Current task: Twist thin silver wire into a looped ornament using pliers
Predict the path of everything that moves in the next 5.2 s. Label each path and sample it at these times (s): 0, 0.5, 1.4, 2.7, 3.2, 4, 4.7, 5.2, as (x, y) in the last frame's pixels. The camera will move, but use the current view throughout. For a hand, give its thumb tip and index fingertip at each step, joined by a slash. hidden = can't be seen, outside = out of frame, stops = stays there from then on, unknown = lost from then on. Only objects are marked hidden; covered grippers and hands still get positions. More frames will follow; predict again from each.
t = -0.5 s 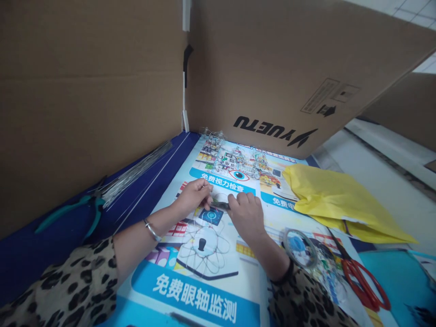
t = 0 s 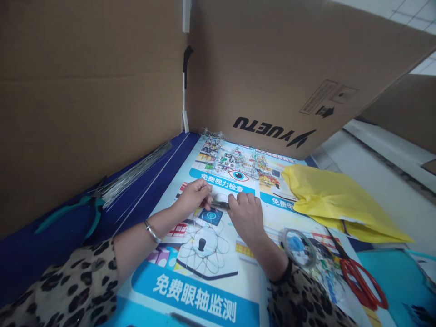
right hand: (231, 204)/(230, 199) (230, 204)/(231, 200) (231, 205)/(231, 203) (231, 208)/(231, 206) (230, 210)/(230, 208) (231, 213)/(232, 210) (231, 207)/(231, 205) (228, 208)/(230, 206)

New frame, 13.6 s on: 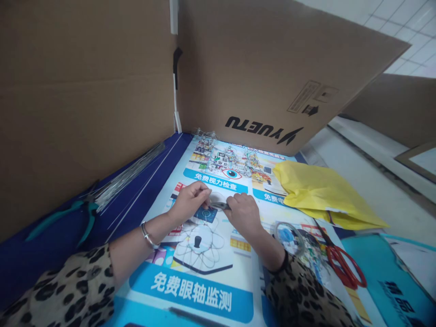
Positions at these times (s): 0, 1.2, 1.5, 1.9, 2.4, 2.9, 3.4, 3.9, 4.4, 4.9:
right hand: (225, 206)/(230, 205) (229, 205)/(229, 206) (227, 206)/(229, 206) (227, 209)/(229, 209) (228, 210)/(229, 211) (230, 206)/(231, 207) (230, 205)/(232, 206) (228, 203)/(230, 201) (226, 204)/(228, 202) (227, 202)/(229, 196)

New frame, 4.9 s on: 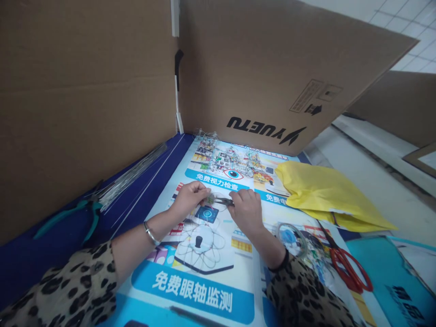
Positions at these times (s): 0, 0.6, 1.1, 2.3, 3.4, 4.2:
dark needle-nose pliers: (228, 202) (221, 205) stops
right hand: (228, 202)/(230, 197) (226, 203)/(227, 199) (226, 203)/(226, 201) (226, 204)/(228, 206) stops

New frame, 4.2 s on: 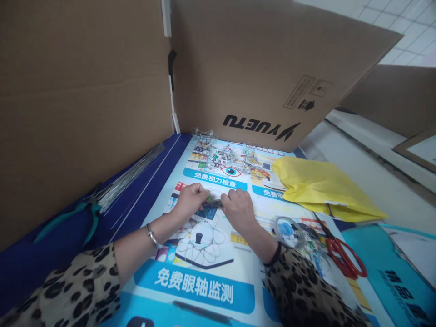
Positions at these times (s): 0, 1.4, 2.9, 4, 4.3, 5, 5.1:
right hand: (224, 200)/(226, 202) (223, 205)/(226, 205) (223, 209)/(225, 207) (222, 211)/(224, 210) stops

